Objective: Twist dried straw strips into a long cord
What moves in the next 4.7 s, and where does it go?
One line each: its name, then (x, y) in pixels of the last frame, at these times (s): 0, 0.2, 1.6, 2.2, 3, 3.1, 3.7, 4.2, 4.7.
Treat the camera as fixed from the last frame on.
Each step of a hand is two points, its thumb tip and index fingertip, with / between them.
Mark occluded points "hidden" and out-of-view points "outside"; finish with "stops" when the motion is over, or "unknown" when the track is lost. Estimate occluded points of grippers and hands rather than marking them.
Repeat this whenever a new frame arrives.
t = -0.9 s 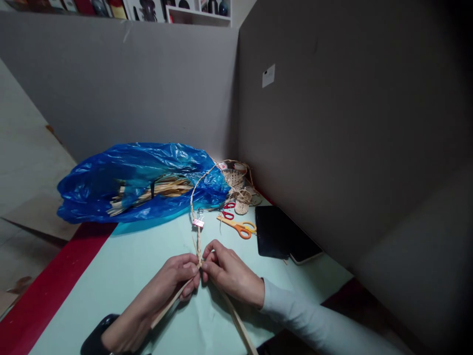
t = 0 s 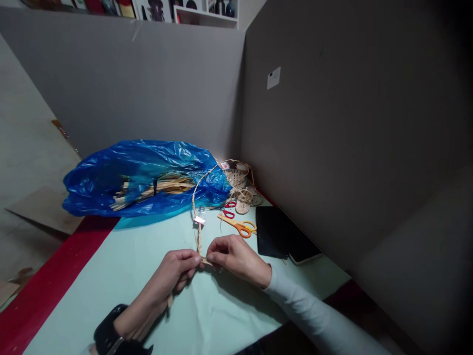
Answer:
left hand: (205, 255)/(202, 266) (205, 255)/(200, 266) (207, 255)/(211, 260) (206, 258)/(211, 259) (201, 265)/(204, 276) (201, 270)/(206, 275) (194, 256)/(195, 253) (209, 255)/(209, 262) (208, 261)/(203, 268)
right hand: (210, 257)/(208, 263) (209, 255)/(207, 259) (192, 258)/(202, 266) (201, 257)/(205, 268) (202, 256)/(196, 266) (201, 257)/(197, 267) (201, 256)/(201, 266) (202, 259)/(201, 263) (208, 259)/(212, 267)

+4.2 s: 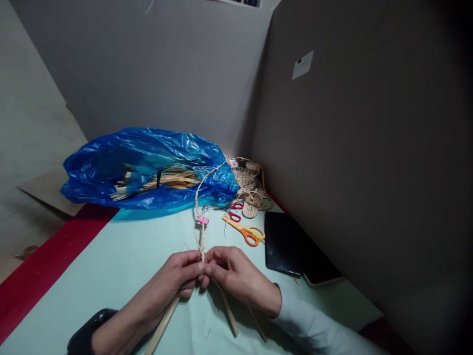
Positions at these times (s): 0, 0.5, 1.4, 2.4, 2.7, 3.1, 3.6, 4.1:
left hand: (210, 265)/(209, 272) (208, 270)/(202, 277) (211, 269)/(219, 255) (187, 298)/(197, 283) (188, 311)/(208, 280) (202, 296)/(197, 308) (206, 270)/(204, 266) (213, 265)/(206, 289)
right hand: (201, 268)/(200, 272) (208, 269)/(212, 278) (201, 270)/(198, 260) (200, 267)/(198, 276) (202, 269)/(197, 275) (199, 272)/(197, 277) (205, 266)/(201, 268) (207, 264)/(200, 266)

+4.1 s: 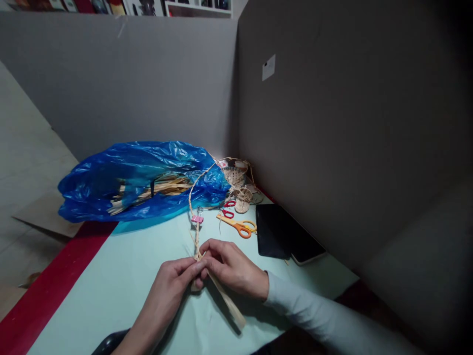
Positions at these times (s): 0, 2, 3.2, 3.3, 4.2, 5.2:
left hand: (208, 258)/(205, 280) (197, 269)/(192, 301) (208, 265)/(205, 266) (210, 262)/(208, 268) unknown
right hand: (203, 259)/(197, 261) (203, 268)/(204, 286) (203, 268)/(196, 288) (205, 267)/(197, 287) (196, 284)/(198, 279) (208, 270)/(217, 284)

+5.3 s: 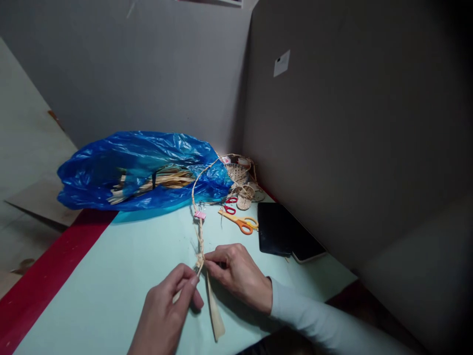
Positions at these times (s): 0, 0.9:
left hand: (201, 275)/(199, 293) (213, 264)/(208, 260)
right hand: (211, 264)/(219, 279) (207, 264)/(195, 270)

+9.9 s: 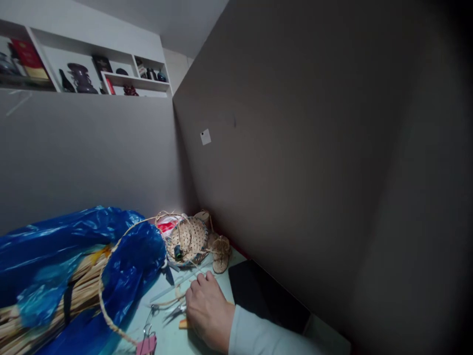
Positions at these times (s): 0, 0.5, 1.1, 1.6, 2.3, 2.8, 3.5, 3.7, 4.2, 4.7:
red-handled scissors: (182, 309) (174, 336) outside outside outside outside outside outside outside outside

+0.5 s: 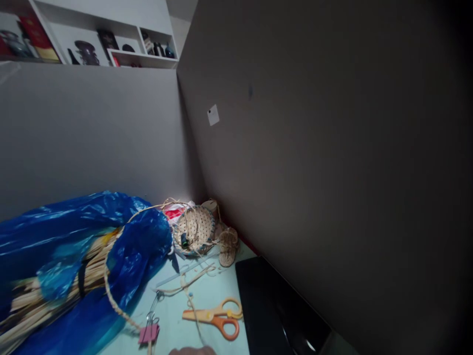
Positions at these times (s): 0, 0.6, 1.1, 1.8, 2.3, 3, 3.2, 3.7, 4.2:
red-handled scissors: (178, 325) outside outside outside outside outside outside outside outside

